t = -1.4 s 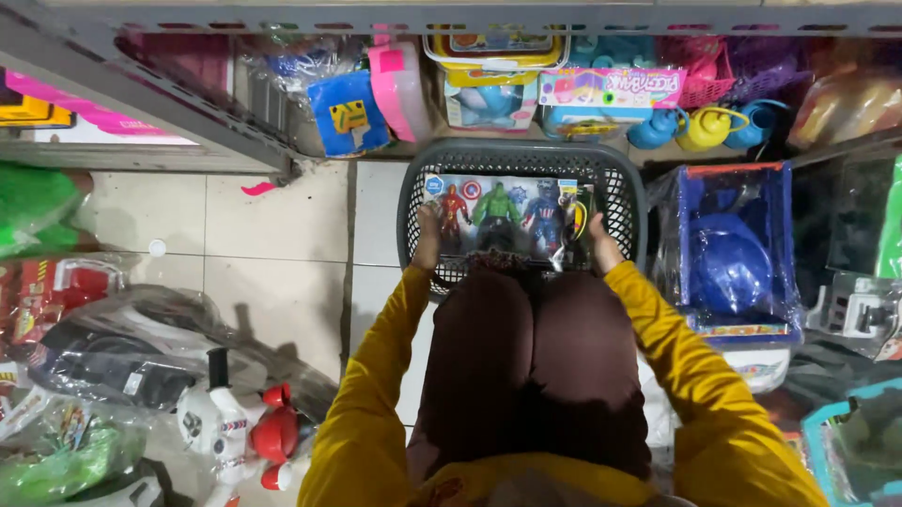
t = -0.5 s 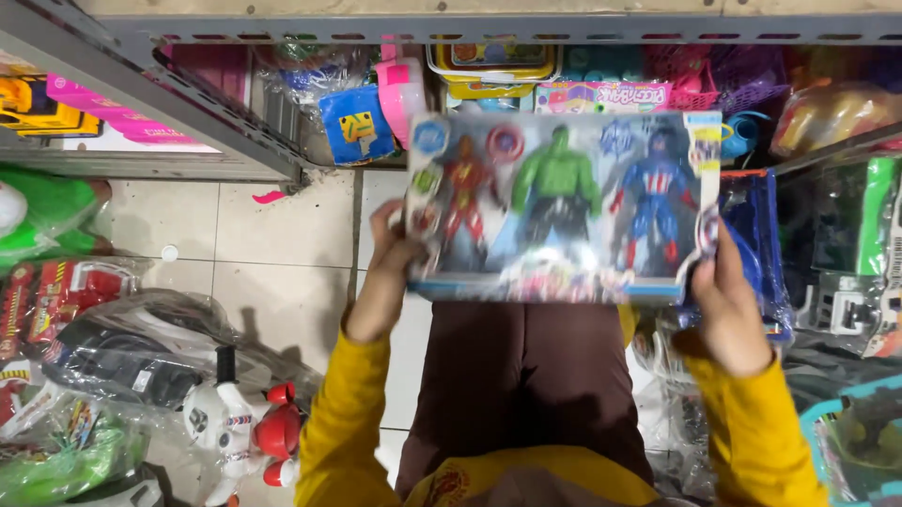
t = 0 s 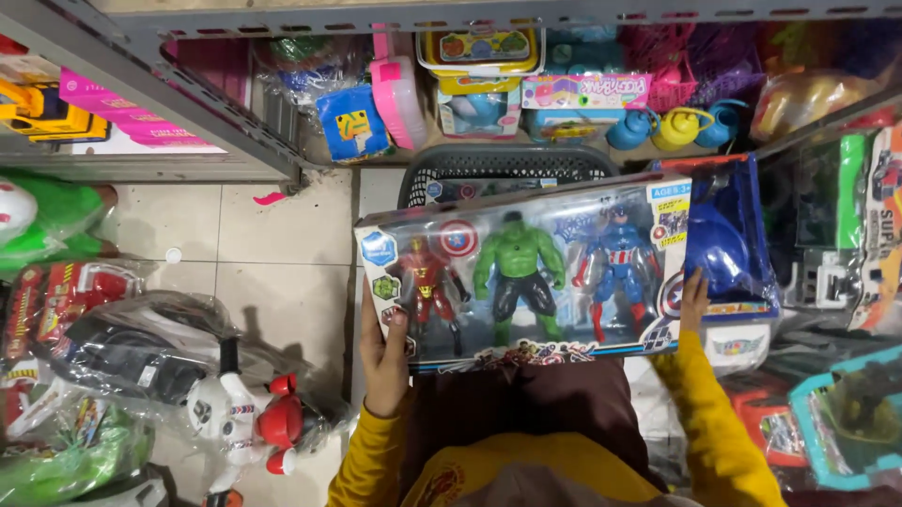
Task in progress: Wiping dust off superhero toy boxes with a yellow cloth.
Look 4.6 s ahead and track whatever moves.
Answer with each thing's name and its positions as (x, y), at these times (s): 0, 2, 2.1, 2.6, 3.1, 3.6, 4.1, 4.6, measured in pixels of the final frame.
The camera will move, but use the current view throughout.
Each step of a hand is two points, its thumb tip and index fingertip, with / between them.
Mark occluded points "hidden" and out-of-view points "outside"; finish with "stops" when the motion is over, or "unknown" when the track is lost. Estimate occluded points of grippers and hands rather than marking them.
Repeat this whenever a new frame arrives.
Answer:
superhero action figure box: (524, 275) (528, 266) (525, 280) (506, 305) (514, 303) (516, 298) (521, 297) (523, 308)
yellow striped cloth: hidden (787, 317) (797, 310) (579, 314) (624, 237) (780, 248) (642, 285) (656, 262)
left hand: (402, 312)/(374, 270) (403, 308)/(366, 263) (403, 318)/(364, 270) (398, 344)/(357, 295) (402, 336)/(363, 291) (405, 333)/(364, 289) (408, 329)/(372, 284) (412, 331)/(373, 282)
right hand: (687, 280)/(675, 264) (883, 322)/outside (768, 361)/(799, 291) (564, 389)/(548, 370) (567, 293)/(564, 235) (765, 311)/(784, 230) (621, 351)/(627, 287) (620, 326)/(600, 282)

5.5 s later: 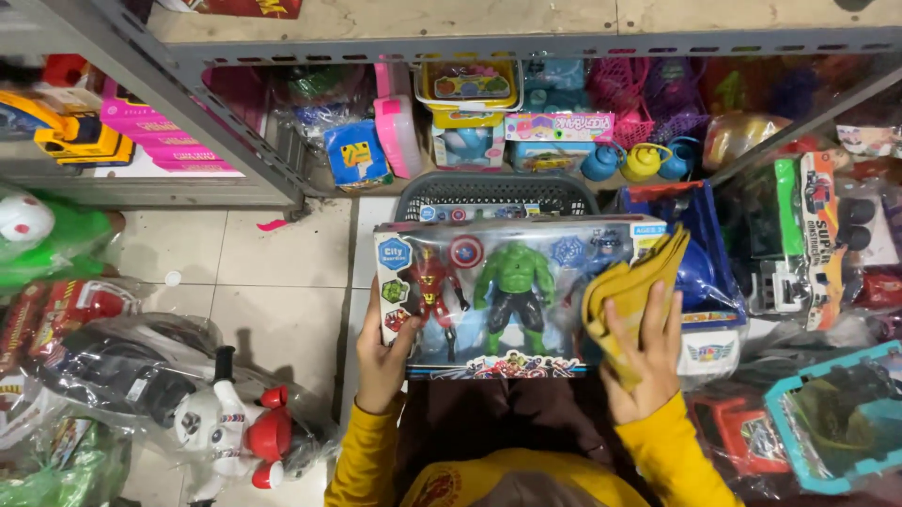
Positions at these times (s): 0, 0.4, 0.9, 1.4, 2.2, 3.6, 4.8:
yellow striped cloth: (633, 300) (621, 316) (619, 309) (623, 274) (605, 329) (595, 256) (522, 221)
left hand: (418, 319)/(383, 273) (413, 319)/(376, 276) (415, 321)/(380, 278) (416, 324)/(380, 282) (407, 315)/(371, 272) (420, 321)/(384, 277) (379, 324)/(384, 275)
right hand: (605, 361)/(598, 310) (591, 379)/(588, 328) (585, 378)/(584, 323) (593, 346)/(587, 293) (570, 384)/(566, 337) (556, 299)/(550, 249) (469, 283)/(457, 228)

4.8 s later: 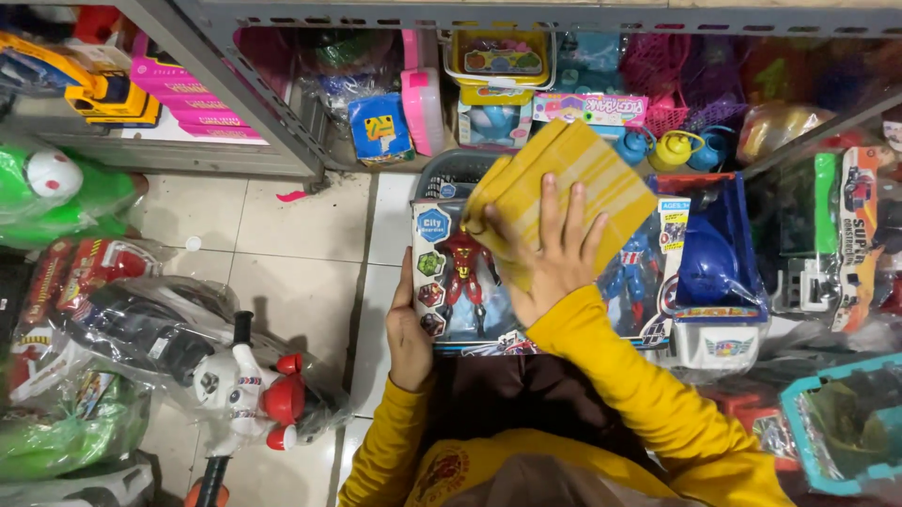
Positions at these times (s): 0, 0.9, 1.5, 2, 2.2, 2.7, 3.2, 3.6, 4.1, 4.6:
yellow striped cloth: (558, 201) (487, 218) (506, 224) (482, 246) (496, 259) (506, 325) (614, 317) (611, 336) (659, 326) (693, 293)
left hand: (406, 296)/(412, 248) (376, 323)/(404, 252) (381, 325)/(409, 252) (376, 328)/(409, 268) (371, 331)/(411, 254) (394, 303)/(409, 251) (456, 300)/(411, 250) stops
right hand: (498, 262)/(491, 204) (448, 318)/(412, 277) (482, 320)/(439, 278) (449, 315)/(429, 264) (460, 356)/(427, 307) (506, 385)/(456, 347) (548, 378)/(542, 332) (563, 387)/(560, 344) (605, 377)/(600, 340) (667, 326)/(702, 283)

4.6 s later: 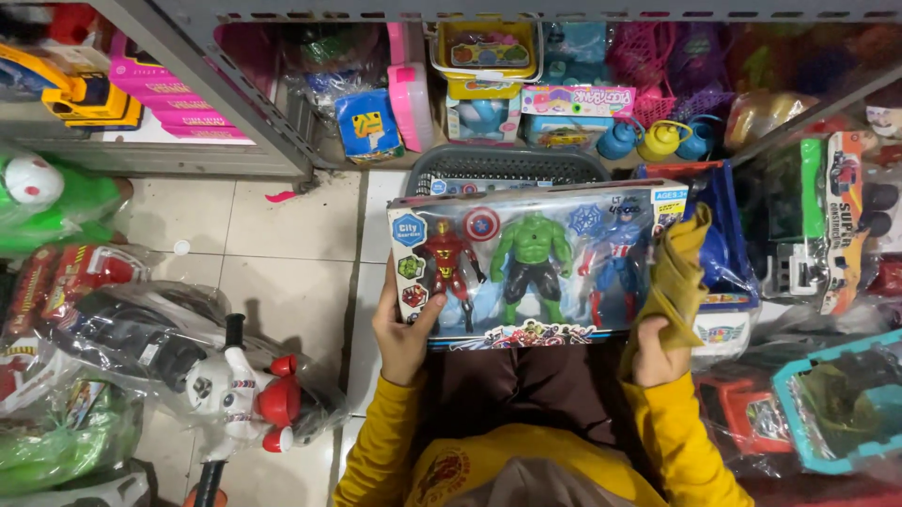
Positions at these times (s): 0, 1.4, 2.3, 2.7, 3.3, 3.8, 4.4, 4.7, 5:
superhero action figure box: (538, 265) (545, 279) (539, 279) (543, 283) (544, 282) (543, 282) (537, 280) stops
yellow striped cloth: (676, 282) (659, 265) (646, 267) (645, 290) (664, 227) (668, 216) (640, 261) (666, 212) (645, 251)
right hand: (651, 316)/(684, 272) (618, 324)/(633, 267) (601, 328)/(611, 272) (602, 341)/(611, 289) (614, 283)/(627, 227) (612, 284)/(629, 223) (599, 314)/(611, 259) (609, 281)/(623, 220) (604, 313)/(609, 261)

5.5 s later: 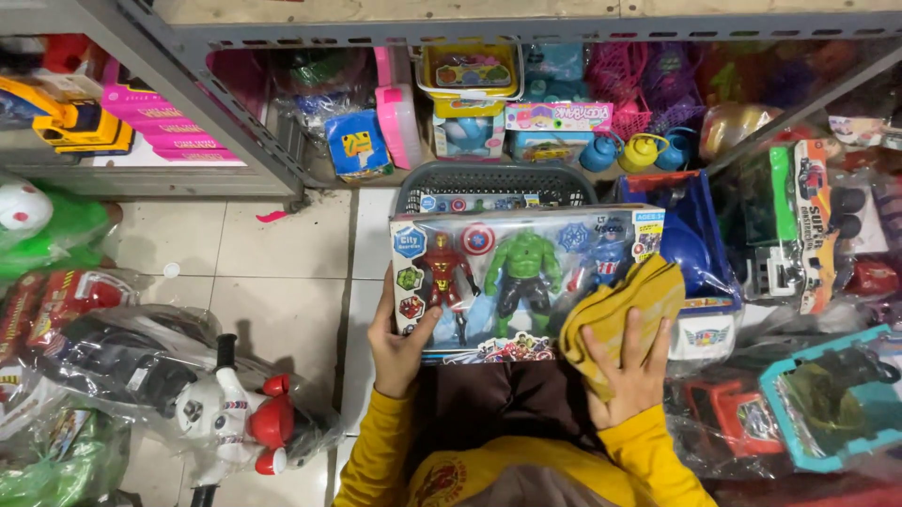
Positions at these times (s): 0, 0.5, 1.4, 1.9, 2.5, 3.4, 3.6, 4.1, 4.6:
yellow striped cloth: (623, 320) (638, 257) (584, 260) (584, 231) (509, 249) (457, 297) (474, 298) (549, 304) (531, 338)
left hand: (439, 311)/(397, 264) (440, 314)/(398, 267) (439, 317)/(397, 271) (423, 314)/(396, 274) (387, 326)/(399, 270) (357, 345)/(396, 279) (358, 337)/(395, 269) (373, 328)/(391, 269) (407, 304)/(394, 270)
right hand: (587, 372)/(586, 332) (601, 314)/(606, 264) (544, 311)/(530, 260) (516, 304)/(504, 248) (474, 318)/(448, 270) (442, 363)/(411, 317) (457, 364)/(424, 319) (499, 383)/(476, 336) (513, 396)/(490, 351)

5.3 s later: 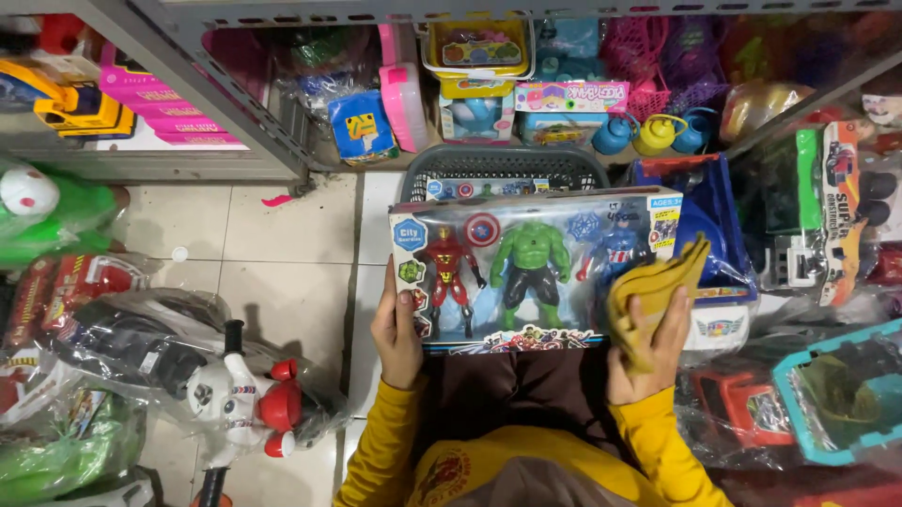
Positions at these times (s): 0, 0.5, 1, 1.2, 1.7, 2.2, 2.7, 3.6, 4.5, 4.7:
yellow striped cloth: (654, 299) (626, 256) (645, 213) (561, 251) (557, 223) (454, 225) (466, 293) (601, 314) (640, 266) (656, 217)
left hand: (404, 291)/(392, 257) (406, 293)/(396, 259) (402, 292)/(391, 259) (402, 294)/(389, 258) (394, 290)/(392, 255) (370, 309)/(396, 269) (352, 325)/(392, 255) (399, 288)/(391, 256) (417, 293)/(394, 257) (417, 293)/(395, 258)
right hand: (607, 346)/(613, 301) (585, 305)/(576, 253) (567, 273)/(569, 215) (524, 307)/(508, 258) (494, 287)/(489, 231) (433, 302)/(391, 261) (455, 347)/(425, 312) (566, 374)/(564, 329) (590, 307)/(592, 259) (600, 273)/(609, 218)

